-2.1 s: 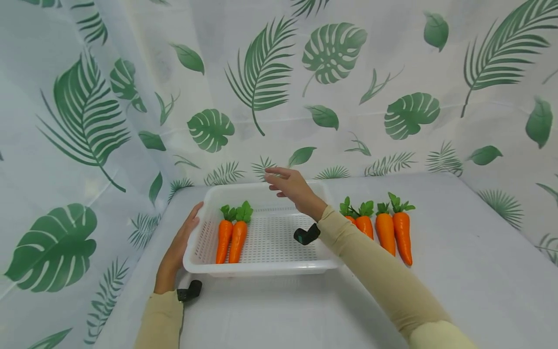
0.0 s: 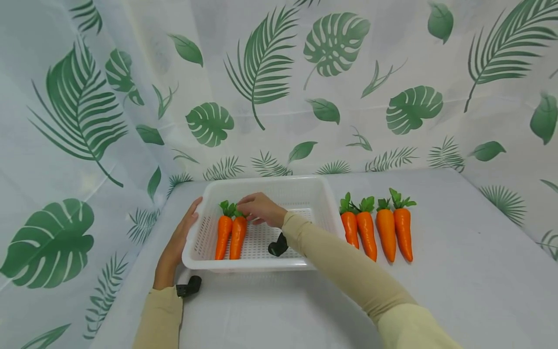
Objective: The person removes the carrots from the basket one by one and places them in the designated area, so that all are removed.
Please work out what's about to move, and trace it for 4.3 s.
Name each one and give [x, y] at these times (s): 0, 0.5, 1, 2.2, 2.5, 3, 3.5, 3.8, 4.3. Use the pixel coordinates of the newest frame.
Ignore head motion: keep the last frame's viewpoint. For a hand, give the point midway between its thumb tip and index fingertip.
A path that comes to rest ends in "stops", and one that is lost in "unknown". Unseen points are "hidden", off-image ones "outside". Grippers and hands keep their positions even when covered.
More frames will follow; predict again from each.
orange carrot with green leaves: [237, 237] [237, 236] [237, 237] [238, 237] [237, 235] [238, 229] [241, 223] [251, 217] [270, 210]
right hand: [247, 207] [247, 216] [244, 218] [242, 219] [242, 215] [242, 209] [247, 204] [255, 198] [274, 191]

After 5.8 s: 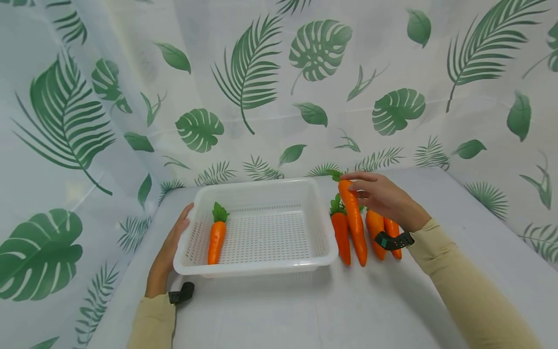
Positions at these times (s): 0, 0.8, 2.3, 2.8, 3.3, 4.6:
orange carrot with green leaves: [353, 217] [409, 225] [406, 233] stops
right hand: [353, 183] [408, 199] [410, 208] [409, 207] [414, 200] [322, 154]

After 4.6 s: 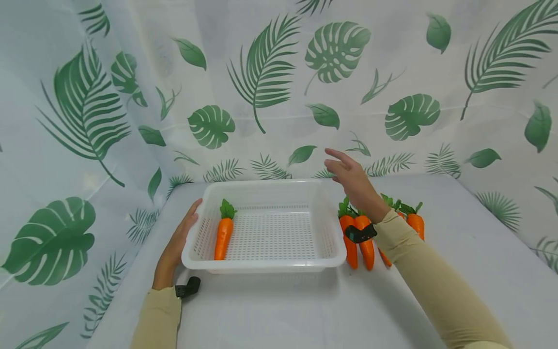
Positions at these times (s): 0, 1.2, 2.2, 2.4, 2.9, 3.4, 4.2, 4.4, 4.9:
orange carrot with green leaves: [223, 238] [223, 238] [223, 238] [223, 238] [221, 239] [221, 237] [237, 218] [247, 215] [270, 204]
right hand: [335, 156] [256, 188] [233, 211] [229, 214] [225, 220] [227, 220] [243, 199] [252, 195] [274, 183]

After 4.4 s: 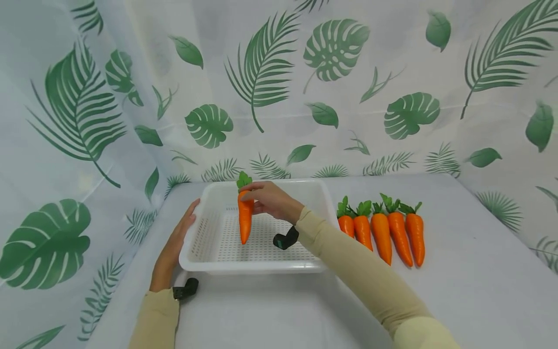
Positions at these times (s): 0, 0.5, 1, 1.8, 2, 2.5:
orange carrot with green leaves: [245, 215] [268, 204] [305, 199] [374, 209] [391, 212] [432, 225]
right hand: [250, 195] [272, 183] [308, 176] [378, 184] [394, 186] [435, 198]

